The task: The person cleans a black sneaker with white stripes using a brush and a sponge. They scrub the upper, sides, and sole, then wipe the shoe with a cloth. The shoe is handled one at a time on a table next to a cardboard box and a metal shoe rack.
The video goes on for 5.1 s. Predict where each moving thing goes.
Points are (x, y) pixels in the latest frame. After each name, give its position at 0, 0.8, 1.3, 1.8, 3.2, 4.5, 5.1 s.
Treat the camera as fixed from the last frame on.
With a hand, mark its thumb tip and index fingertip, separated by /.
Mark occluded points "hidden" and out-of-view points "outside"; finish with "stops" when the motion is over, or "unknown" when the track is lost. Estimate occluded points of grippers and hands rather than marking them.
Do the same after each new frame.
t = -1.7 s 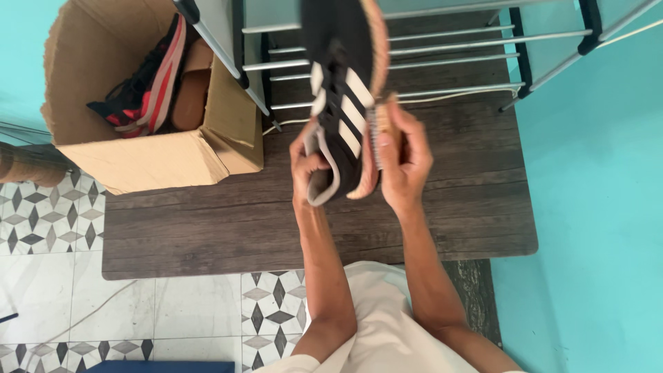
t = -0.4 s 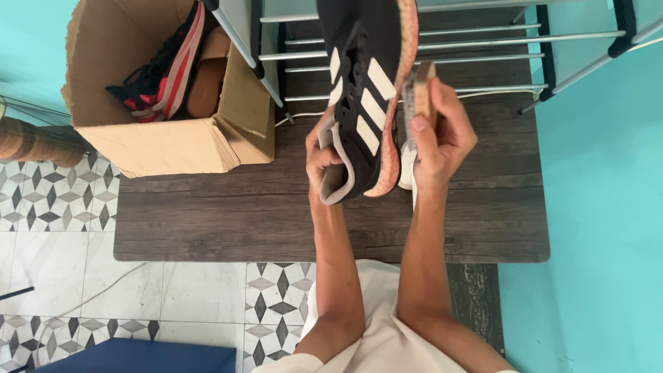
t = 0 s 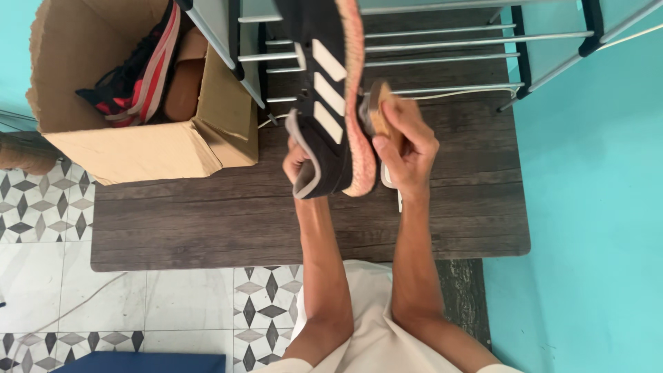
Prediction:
black sneaker with white stripes: (327, 93) (348, 98) (356, 100) (365, 103) (373, 111) (310, 137) (353, 149)
wooden shoe brush: (378, 112) (384, 102) (383, 106) (408, 89) (414, 106) (354, 180) (399, 115)
left hand: (328, 150)/(326, 151) (320, 148)/(330, 129) (327, 150)/(338, 125) (336, 150)/(350, 134) (345, 170)/(349, 127) (320, 179)/(289, 132) (350, 195)/(332, 140)
right hand: (375, 142)/(385, 108) (381, 132)/(397, 115) (383, 141)/(393, 120) (396, 114)/(410, 99) (405, 119)/(423, 89) (346, 195)/(353, 165) (389, 126)/(408, 98)

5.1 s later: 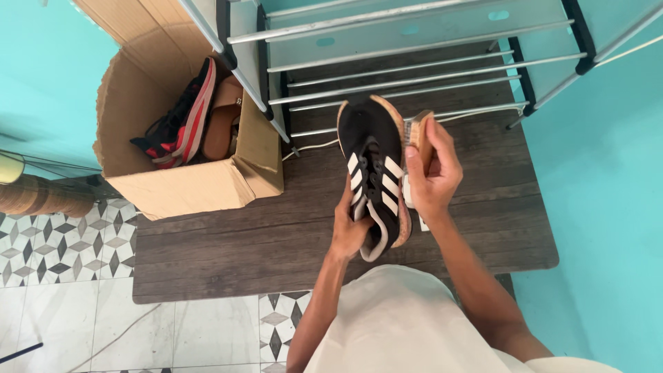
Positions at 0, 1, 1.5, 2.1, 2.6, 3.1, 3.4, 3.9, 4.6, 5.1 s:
black sneaker with white stripes: (375, 174) (388, 163) (382, 164) (390, 170) (396, 175) (407, 178) (411, 181) (418, 179) (414, 178) (430, 184)
wooden shoe brush: (418, 140) (444, 140) (427, 146) (435, 165) (432, 174) (448, 165) (456, 165) (462, 177) (455, 172) (495, 133)
left hand: (375, 217)/(355, 167) (370, 206)/(354, 151) (370, 211)/(361, 157) (365, 214)/(371, 172) (371, 204)/(378, 176) (381, 202)/(386, 187) (383, 202)/(382, 188) (390, 202)/(399, 182) (383, 213)/(391, 175) (389, 229)/(392, 177)
right hand: (410, 151)/(425, 125) (437, 149)/(472, 116) (420, 156)/(448, 121) (425, 177)/(424, 161) (430, 192)/(434, 162) (443, 183)/(445, 159) (452, 182)/(452, 158) (453, 194)/(456, 170) (447, 191)/(449, 172) (489, 149)/(505, 123)

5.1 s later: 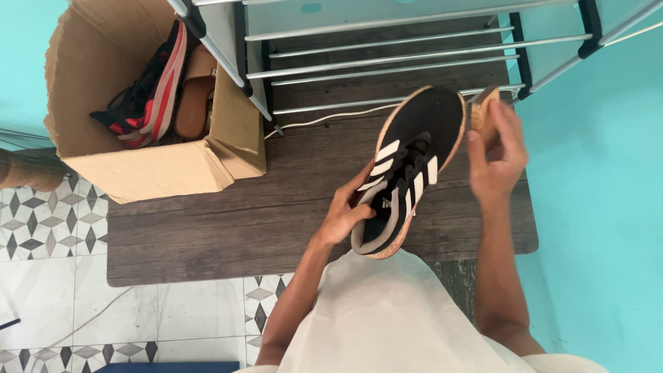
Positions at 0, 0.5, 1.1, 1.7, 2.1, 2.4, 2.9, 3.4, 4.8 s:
black sneaker with white stripes: (412, 169) (389, 160) (382, 166) (379, 166) (377, 163) (383, 167) (377, 171) (370, 176) (375, 180)
wooden shoe brush: (482, 116) (443, 142) (448, 139) (434, 137) (423, 149) (440, 131) (441, 119) (435, 126) (450, 135)
left hand: (367, 215)/(374, 161) (368, 208)/(364, 154) (349, 209)/(349, 153) (373, 194)/(347, 150) (369, 189)/(344, 150) (372, 192)/(349, 152) (372, 200)/(340, 154) (367, 207)/(333, 157) (372, 210)/(337, 160)
right hand: (475, 133)/(493, 106) (442, 155)/(465, 120) (452, 153)/(472, 122) (427, 150)/(450, 119) (415, 161)/(435, 134) (430, 148)/(454, 121) (434, 139)/(454, 112) (433, 147)/(442, 120) (453, 155)/(458, 123)

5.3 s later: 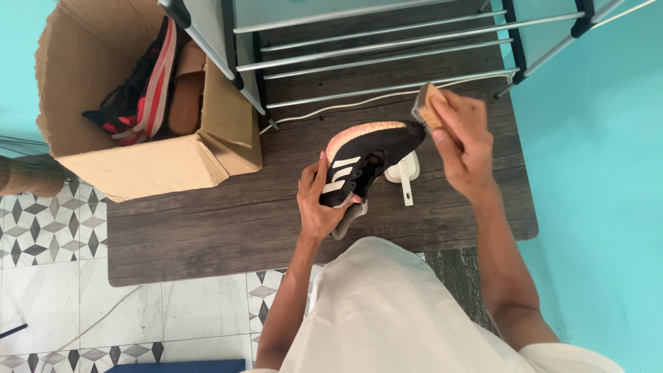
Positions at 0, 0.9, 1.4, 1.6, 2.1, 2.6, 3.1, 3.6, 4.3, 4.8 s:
black sneaker with white stripes: (365, 169) (356, 168) (350, 165) (359, 166) (354, 168) (346, 164) (351, 169) (346, 164) (347, 164) (348, 172)
wooden shoe brush: (429, 109) (410, 128) (395, 134) (415, 115) (405, 120) (392, 130) (385, 106) (388, 123) (395, 133) (399, 121)
left hand: (363, 198)/(324, 154) (357, 194)/(320, 153) (358, 193)/(317, 150) (362, 199)/(323, 152) (351, 198)/(318, 157) (341, 193)/(314, 156) (351, 201)/(316, 159) (334, 192)/(318, 155) (336, 192)/(316, 155) (344, 203)/(313, 157)
right hand: (433, 128)/(434, 101) (408, 151)/(408, 128) (396, 157)/(397, 132) (412, 139)/(417, 112) (405, 138)/(414, 104) (390, 150)/(400, 119) (387, 129)/(384, 104) (385, 143)/(397, 113) (382, 150)/(398, 125) (389, 135)/(400, 110)

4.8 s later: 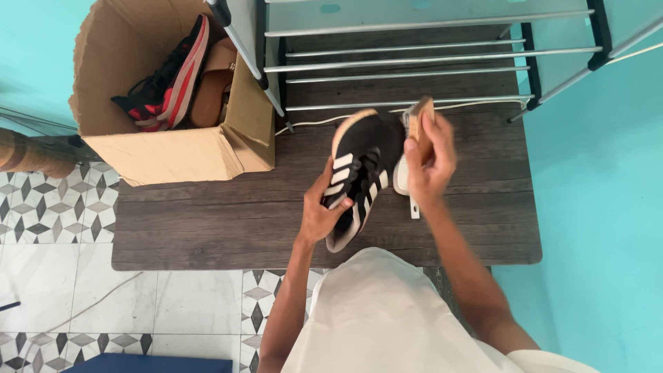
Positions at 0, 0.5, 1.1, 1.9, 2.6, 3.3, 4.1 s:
black sneaker with white stripes: (363, 174) (365, 177) (364, 198) (367, 212) (350, 192) (361, 201) (344, 202)
wooden shoe brush: (420, 127) (410, 152) (386, 162) (368, 150) (366, 175) (361, 153) (348, 166)
left hand: (356, 203)/(330, 157) (346, 198)/(336, 160) (376, 216)/(368, 167) (382, 223)/(364, 164) (377, 203)/(337, 145) (367, 207)/(363, 167) (329, 178)/(357, 177)
right hand: (408, 140)/(421, 117) (411, 159)/(413, 132) (385, 175)/(392, 145) (374, 174)/(374, 145) (363, 190)/(352, 170) (370, 174)/(367, 146) (349, 188)/(346, 162)

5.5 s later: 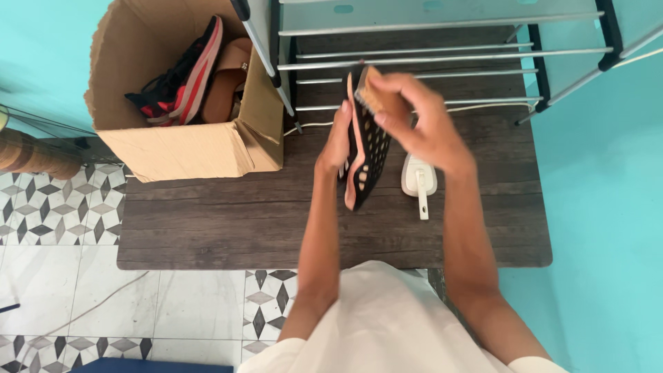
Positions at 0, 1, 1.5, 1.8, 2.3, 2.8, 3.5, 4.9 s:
black sneaker with white stripes: (363, 140) (358, 138) (373, 137) (393, 161) (389, 158) (368, 146) (385, 136) (393, 134)
wooden shoe brush: (377, 95) (375, 112) (389, 112) (408, 83) (400, 62) (374, 76) (394, 73) (403, 78)
left hand: (345, 101)/(373, 103) (346, 112)/(338, 72) (362, 118)/(355, 70) (397, 140)/(380, 87) (391, 141)/(383, 98) (361, 116)/(361, 84) (375, 110)/(366, 69) (367, 99)/(380, 69)
right hand: (372, 115)/(371, 86) (377, 136)/(380, 103) (392, 137)/(399, 103) (410, 110)/(417, 76) (407, 92)/(413, 56) (380, 103)/(381, 69) (395, 101)/(401, 65) (408, 107)/(413, 76)

